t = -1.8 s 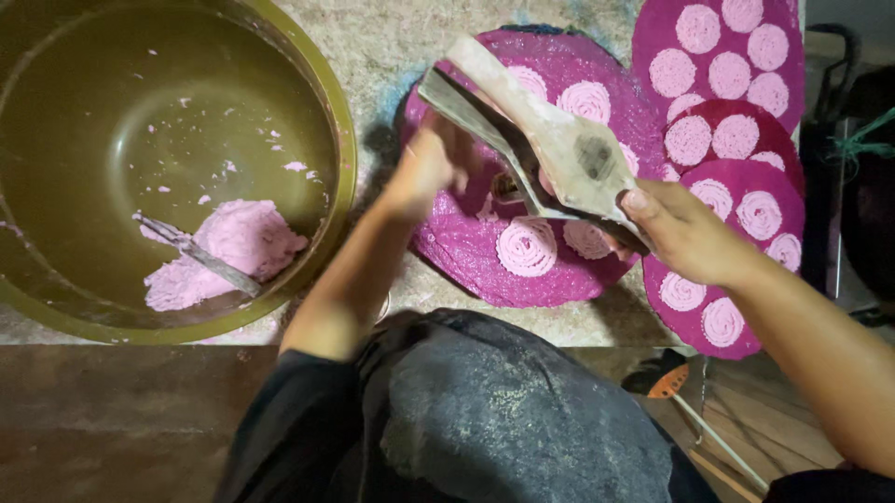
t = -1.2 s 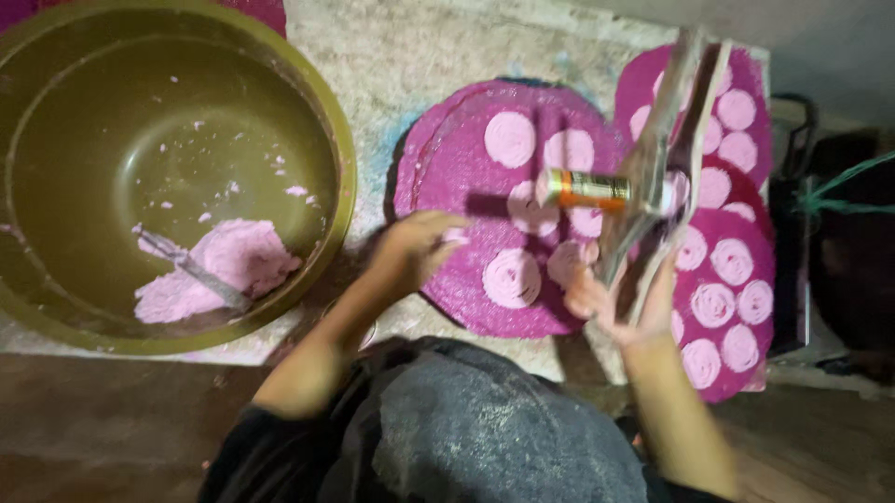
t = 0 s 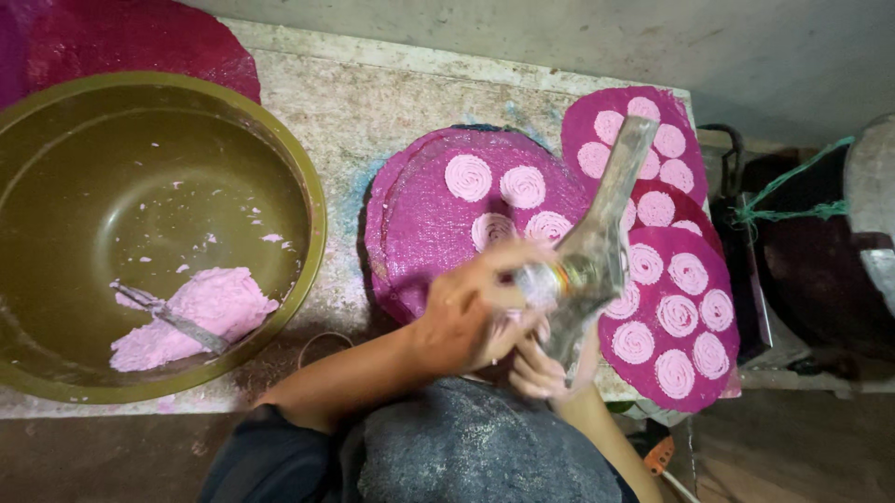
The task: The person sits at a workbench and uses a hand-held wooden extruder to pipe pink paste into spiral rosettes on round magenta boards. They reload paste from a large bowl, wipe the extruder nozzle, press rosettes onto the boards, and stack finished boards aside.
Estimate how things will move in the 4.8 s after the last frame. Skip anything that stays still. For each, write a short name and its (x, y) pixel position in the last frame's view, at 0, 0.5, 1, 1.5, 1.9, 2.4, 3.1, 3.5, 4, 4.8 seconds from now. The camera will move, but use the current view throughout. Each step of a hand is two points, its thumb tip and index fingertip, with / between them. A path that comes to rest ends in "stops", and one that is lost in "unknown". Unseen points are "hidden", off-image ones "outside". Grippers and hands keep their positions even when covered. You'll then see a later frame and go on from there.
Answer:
wooden hand extruder: (587, 272) (507, 290) (495, 245) (475, 228) (483, 224) (491, 219) (473, 204) (480, 249) (499, 279) (605, 247)
left hand: (554, 308)/(537, 281) (495, 302)/(505, 282) (366, 152)/(402, 175) (344, 145)/(378, 174) (348, 141)/(382, 168) (364, 136)/(394, 160) (351, 115)/(380, 141) (365, 161)/(391, 183) (394, 214)/(428, 208) (443, 282)/(458, 249)
right hand: (594, 298)/(547, 335) (572, 330)/(587, 240) (545, 257)/(550, 305) (517, 246)/(522, 256) (526, 237)/(532, 249) (534, 228)/(539, 248) (512, 220)/(512, 226) (530, 260)/(530, 286) (560, 300)/(536, 329) (638, 296)/(591, 307)

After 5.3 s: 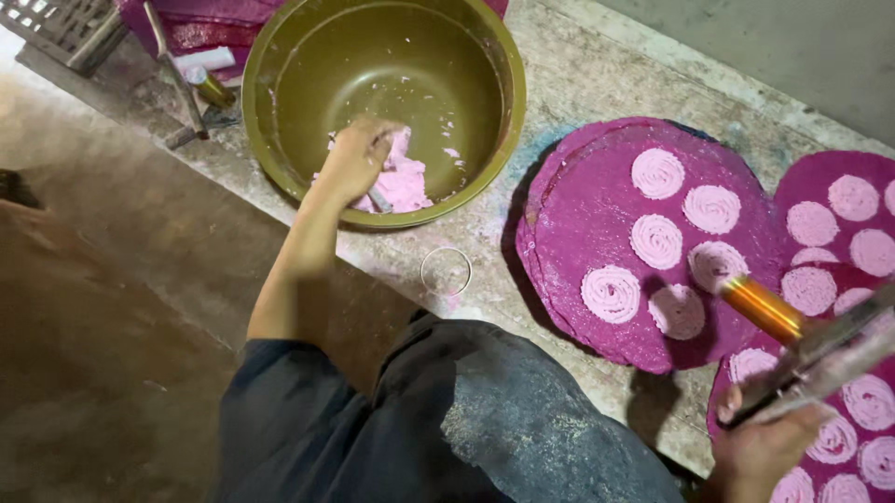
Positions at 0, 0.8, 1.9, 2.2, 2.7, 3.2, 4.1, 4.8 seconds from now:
wooden hand extruder: (825, 349) (399, 366) (328, 117) (335, 134) (336, 140) (330, 127) (354, 127) (373, 111)
metal paste knife: (378, 198) (378, 198) (378, 198) (399, 192) (454, 180) (394, 219) (372, 115) (329, 108)
left hand: (392, 139)/(406, 120) (397, 357)/(433, 324) (345, 152)/(335, 121) (357, 161)/(338, 118) (360, 165)/(339, 124) (352, 153)/(340, 134) (369, 161)/(357, 116) (365, 140)/(371, 94)
right hand: (835, 418)/(766, 381) (459, 396)/(497, 378) (360, 156)/(376, 149) (412, 220)/(422, 210) (497, 205)/(492, 194) (431, 255)/(410, 225) (476, 162)/(464, 149) (431, 127)/(417, 109)

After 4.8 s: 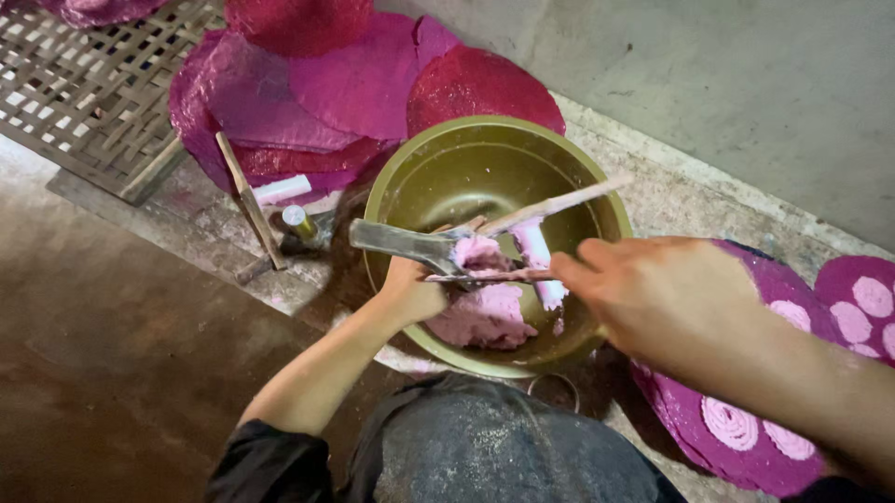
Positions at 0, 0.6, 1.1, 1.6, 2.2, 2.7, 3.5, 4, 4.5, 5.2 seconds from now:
wooden hand extruder: (475, 245) (480, 255) (467, 243) (420, 181) (389, 144) (562, 323) (805, 401) (782, 391) (762, 373) (790, 339)
metal paste knife: (503, 277) (520, 280) (516, 272) (485, 286) (479, 274) (471, 279) (458, 288) stops
left hand: (465, 271)/(476, 229) (491, 288)/(493, 251) (469, 264)/(465, 208) (426, 208)/(417, 170) (404, 191)/(405, 158) (522, 359)/(529, 305) (753, 442)/(798, 353) (720, 295)/(749, 277) (667, 262)/(689, 260) (690, 224)/(722, 226)
right hand: (598, 288)/(573, 268) (563, 298)/(532, 273) (589, 309)/(550, 269) (525, 308)/(515, 278) (498, 294)/(490, 271) (673, 314)/(706, 226) outside/(765, 426) (865, 445)/(791, 456) (831, 424)/(767, 448) (855, 397)/(782, 400)

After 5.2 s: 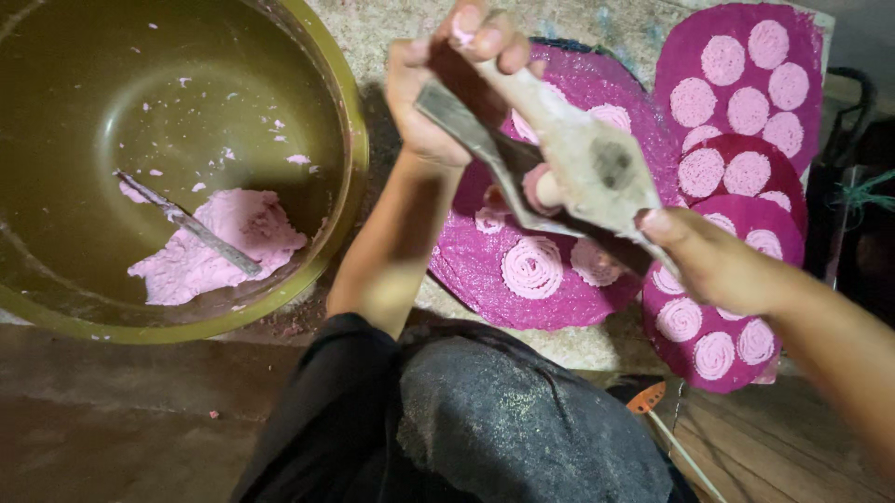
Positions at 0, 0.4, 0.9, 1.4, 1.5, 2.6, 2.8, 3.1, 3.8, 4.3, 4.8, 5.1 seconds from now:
wooden hand extruder: (580, 170) (600, 170) (609, 190) (579, 203) (611, 193) (630, 168) (654, 186) (694, 210) (592, 186) (544, 118) (539, 106) (570, 92)
left hand: (421, 45)/(461, 36) (447, 44)/(489, 37) (463, 61)/(504, 62) (431, 64)/(475, 65) (477, 52)/(522, 58) (479, 172)/(487, 156) (466, 182)/(480, 169) (392, 190)/(400, 172) (437, 56)/(516, 42) outside outside outside
right hand: (654, 216)/(604, 227) (681, 211)/(638, 252) (690, 230)/(643, 280) (652, 239)/(617, 295) (683, 230)/(639, 276) (693, 226)/(629, 207) (712, 256)/(646, 216) (749, 293)/(665, 242) (658, 218)/(605, 233) (596, 148)/(585, 189) (602, 136)/(581, 159) (624, 118)/(622, 164)

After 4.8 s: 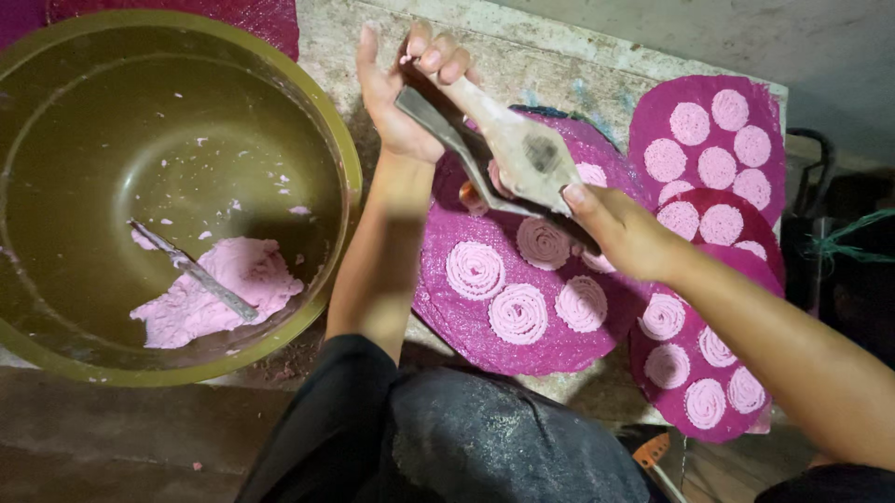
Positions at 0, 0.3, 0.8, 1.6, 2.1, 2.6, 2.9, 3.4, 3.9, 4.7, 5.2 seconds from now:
wooden hand extruder: (520, 165) (548, 153) (562, 152) (527, 137) (575, 166) (595, 175) (595, 150) (628, 208) (676, 250) (674, 280) (528, 182)
left hand: (361, 19)/(413, 52) (382, 21)/(438, 42) (406, 12)/(461, 37) outside/(436, 2) (448, 19)/(491, 46) (523, 173)/(540, 155) (523, 168)/(538, 140) (466, 172)/(492, 137) (475, 176)/(506, 142) (353, 182)/(353, 123) (236, 279)/(218, 261)
right hand: (579, 191)/(564, 210) (599, 175)/(602, 215) (617, 168)/(615, 223) (578, 162)/(574, 201) (635, 191)/(621, 240) (644, 203)/(616, 251) (628, 173)/(597, 210) (672, 258)/(606, 246) (705, 304)/(636, 282) (692, 339)/(630, 306) (573, 243)/(503, 241)

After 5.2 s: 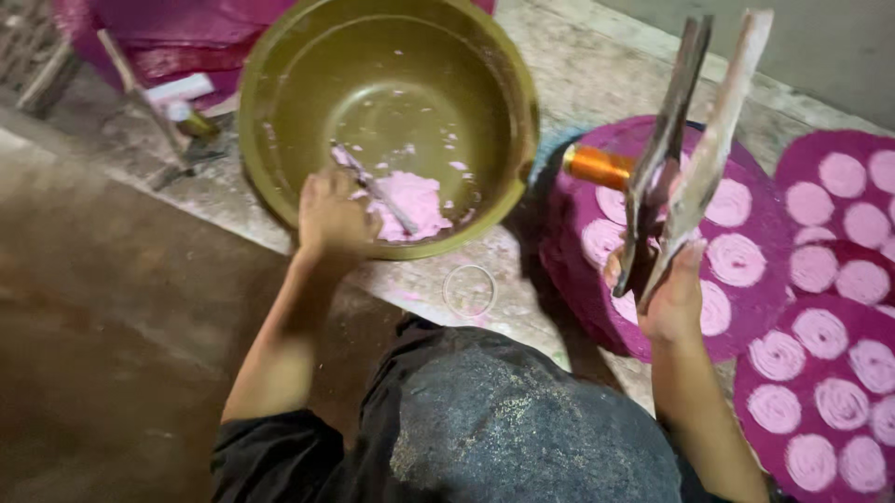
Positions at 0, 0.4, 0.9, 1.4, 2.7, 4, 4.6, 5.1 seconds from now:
wooden hand extruder: (671, 182) (518, 72) (544, 37) (538, 75) (538, 84) stops
round magenta board with rosettes: (674, 240) (674, 240) (674, 240) (674, 240) (666, 242) (887, 227) (885, 213) (873, 211)
left hand: (377, 216)/(364, 200) (366, 205)/(362, 183) (306, 196)/(289, 152) (363, 189)/(367, 170) (571, 160)/(580, 148) (849, 105)/(837, 101) (628, 146)/(632, 122) (454, 276)/(447, 245)
right hand: (704, 247)/(625, 237) (549, 109)/(516, 134) (525, 19)/(538, 57) (511, 98)/(531, 92) (769, 266)/(784, 274) outside outside/(890, 251) (529, 128)/(556, 71)

